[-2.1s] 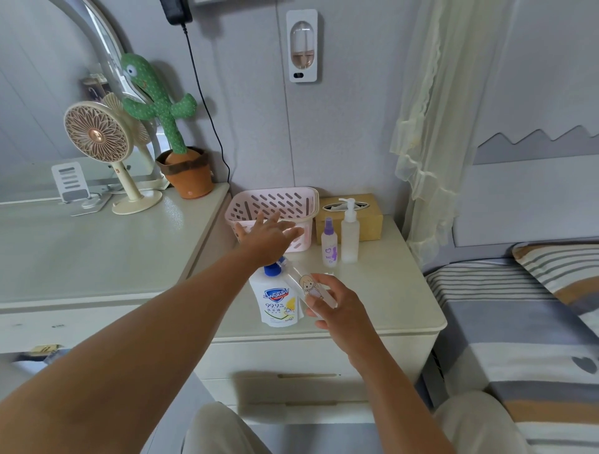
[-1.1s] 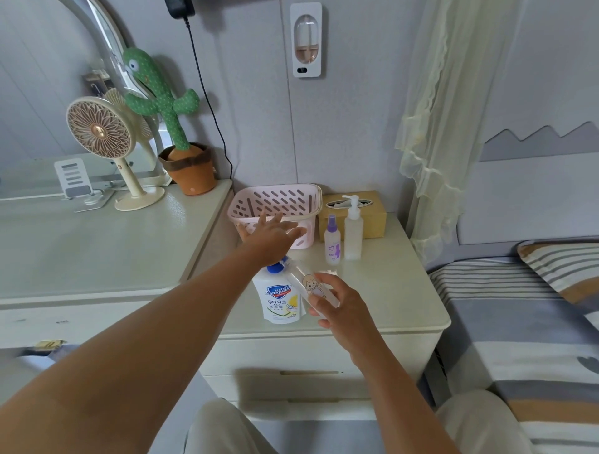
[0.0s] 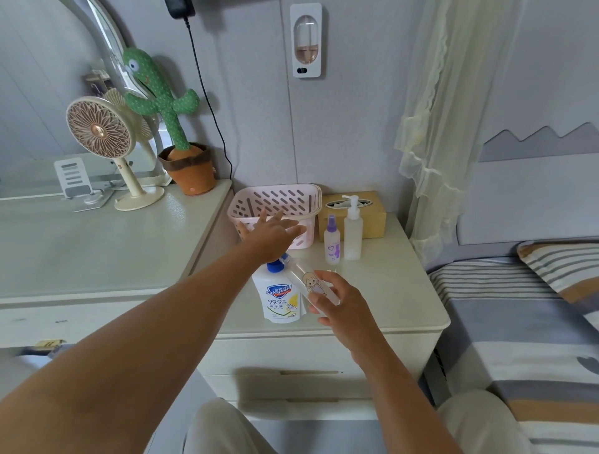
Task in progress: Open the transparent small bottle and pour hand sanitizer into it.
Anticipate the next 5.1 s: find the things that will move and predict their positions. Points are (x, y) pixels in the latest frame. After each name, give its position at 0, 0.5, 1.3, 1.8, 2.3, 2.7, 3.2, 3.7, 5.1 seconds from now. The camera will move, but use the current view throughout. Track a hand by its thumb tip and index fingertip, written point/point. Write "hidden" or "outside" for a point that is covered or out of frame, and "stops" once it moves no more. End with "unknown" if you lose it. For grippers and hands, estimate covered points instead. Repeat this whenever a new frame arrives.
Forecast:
left hand: (297, 232)/(299, 221) (302, 224)/(298, 219) (295, 232)/(299, 223) (299, 226)/(299, 220) (299, 225)/(301, 222) (291, 230)/(299, 222) (291, 232)/(298, 225) (286, 242)/(298, 224) (291, 235)/(297, 226)

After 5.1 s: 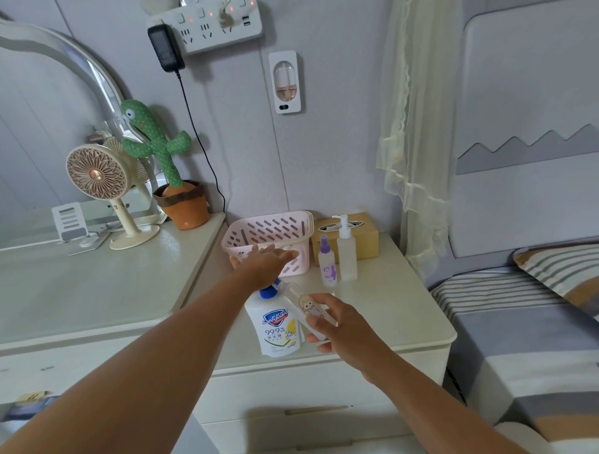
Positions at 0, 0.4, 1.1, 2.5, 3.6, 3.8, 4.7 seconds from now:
left hand: (285, 257)/(290, 248) (293, 245)/(283, 252) (286, 261)/(291, 244) (283, 260)/(289, 247) (287, 260)/(288, 252) (291, 254)/(286, 251) (289, 254)/(285, 250)

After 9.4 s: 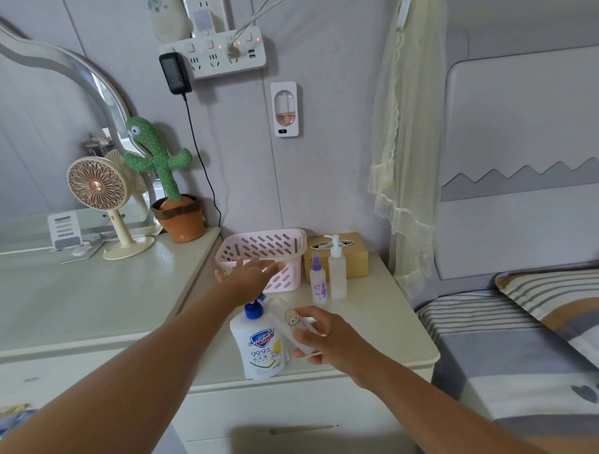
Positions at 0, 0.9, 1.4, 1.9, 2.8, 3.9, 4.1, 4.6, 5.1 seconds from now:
small transparent bottle with cartoon sticker: (292, 323) (296, 320) (297, 315) (299, 310) (295, 318) (296, 317) stops
white hand sanitizer bottle with blue pump: (259, 342) (264, 337) (265, 335) (266, 332) (264, 335) (265, 334) (266, 332) stops
left hand: (280, 265)/(274, 262) (282, 271)/(284, 263) stops
right hand: (290, 329)/(288, 313) (294, 325)/(294, 307) (296, 319)/(293, 302) (299, 314)/(296, 297) (296, 322)/(293, 304) (298, 322)/(297, 304) (298, 316)/(296, 300) stops

